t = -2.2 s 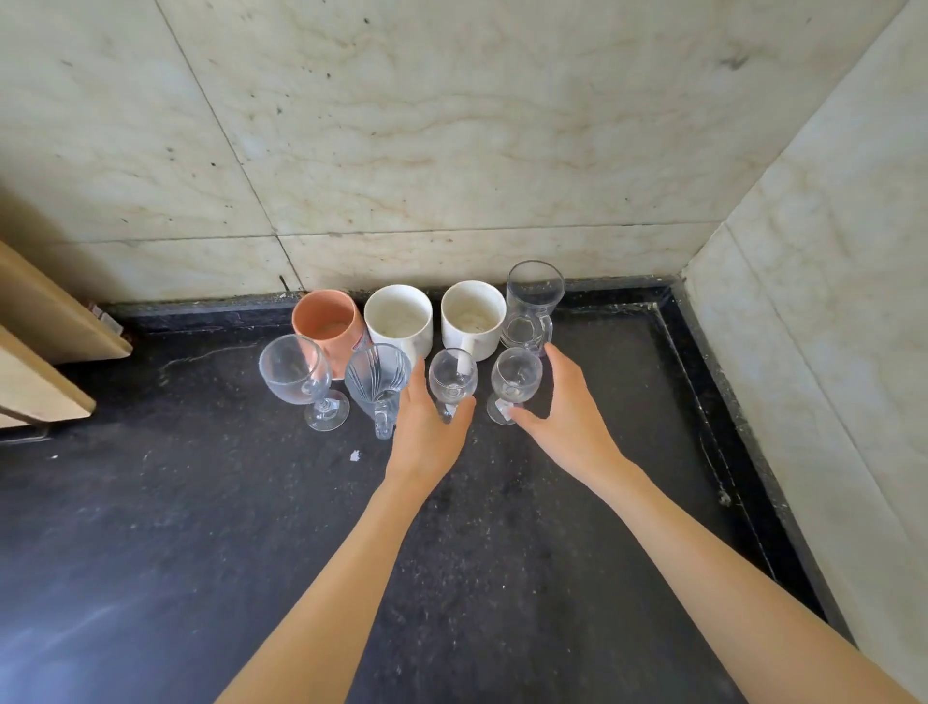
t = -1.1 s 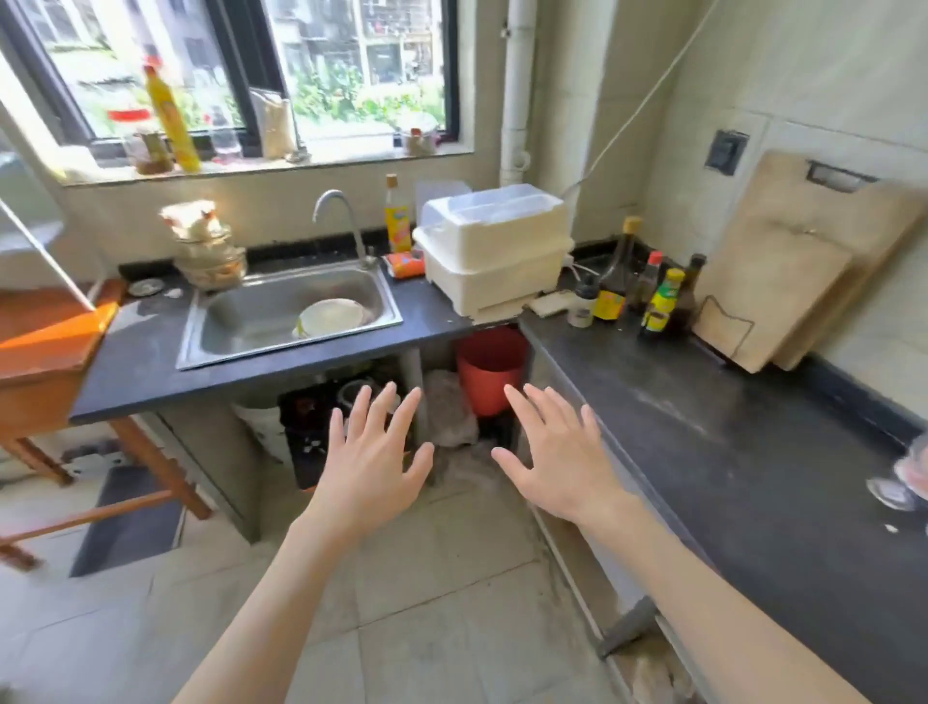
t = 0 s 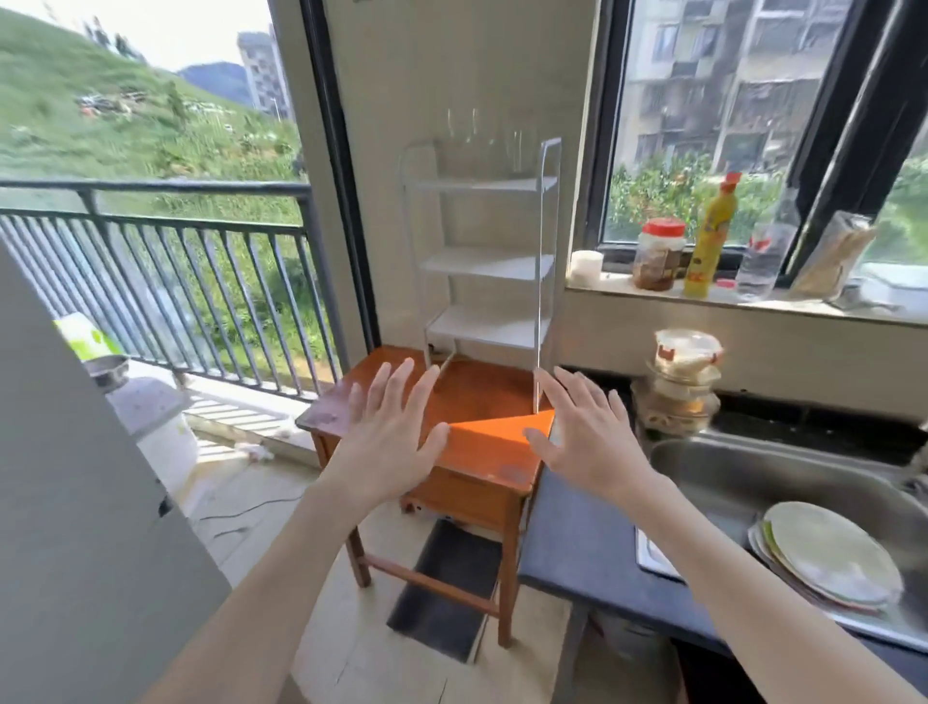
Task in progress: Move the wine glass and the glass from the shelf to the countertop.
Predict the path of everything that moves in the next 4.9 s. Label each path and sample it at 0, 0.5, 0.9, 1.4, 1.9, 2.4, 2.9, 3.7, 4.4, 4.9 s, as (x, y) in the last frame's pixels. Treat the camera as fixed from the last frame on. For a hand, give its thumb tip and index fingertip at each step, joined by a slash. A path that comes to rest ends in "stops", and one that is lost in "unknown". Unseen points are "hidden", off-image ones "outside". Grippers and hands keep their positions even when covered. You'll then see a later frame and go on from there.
clear stemmed wine glass: (460, 139) (460, 139) (460, 139) (460, 139) (461, 134) (448, 123) (473, 173) hidden hidden hidden
patterned glass mug with handle: (525, 151) (525, 151) (525, 151) (523, 149) (522, 149) (508, 133) (553, 144) hidden hidden hidden
left hand: (442, 417)/(431, 359) (436, 243)/(433, 204) (453, 150)/(447, 124) (487, 114)/(472, 105) (499, 108)/(475, 104) (446, 79)/(439, 86) (469, 122)/(482, 128) unknown
right hand: (524, 425)/(536, 364) (482, 232)/(500, 189) (484, 136)/(503, 114) (516, 130)/(521, 141) (518, 126)/(510, 145) (510, 110)/(501, 130) (552, 127)/(533, 147) unknown

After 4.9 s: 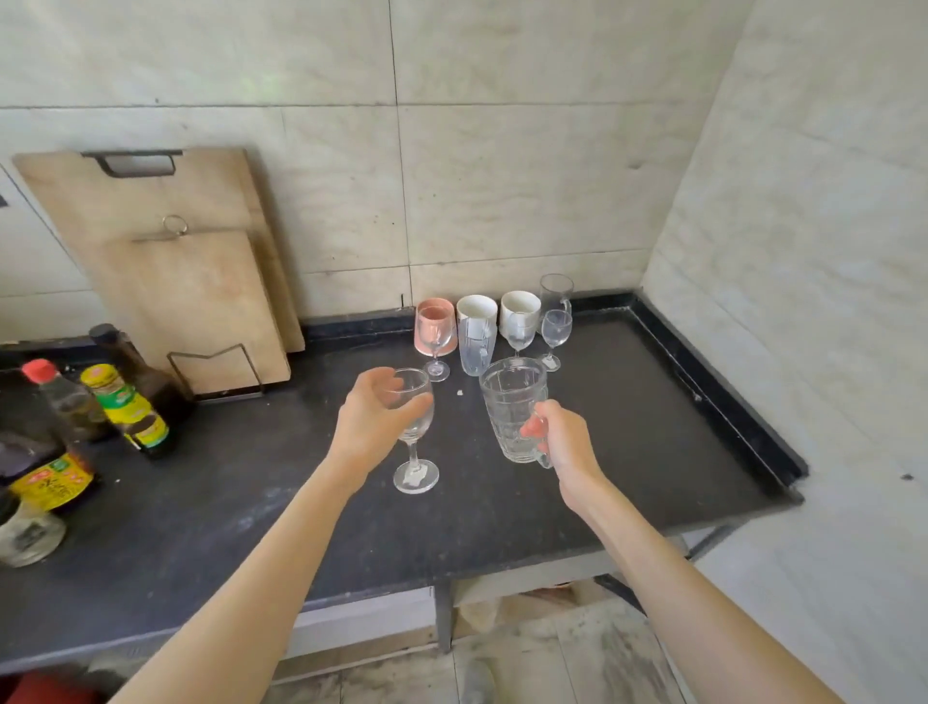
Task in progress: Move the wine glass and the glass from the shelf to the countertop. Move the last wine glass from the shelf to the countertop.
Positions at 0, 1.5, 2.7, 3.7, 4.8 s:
clear stemmed wine glass: (412, 422) (430, 370) stops
patterned glass mug with handle: (516, 411) (472, 382) stops
left hand: (429, 395)/(394, 367) (435, 363)/(405, 342) unknown
right hand: (535, 416)/(530, 432) (491, 367)/(491, 376) unknown

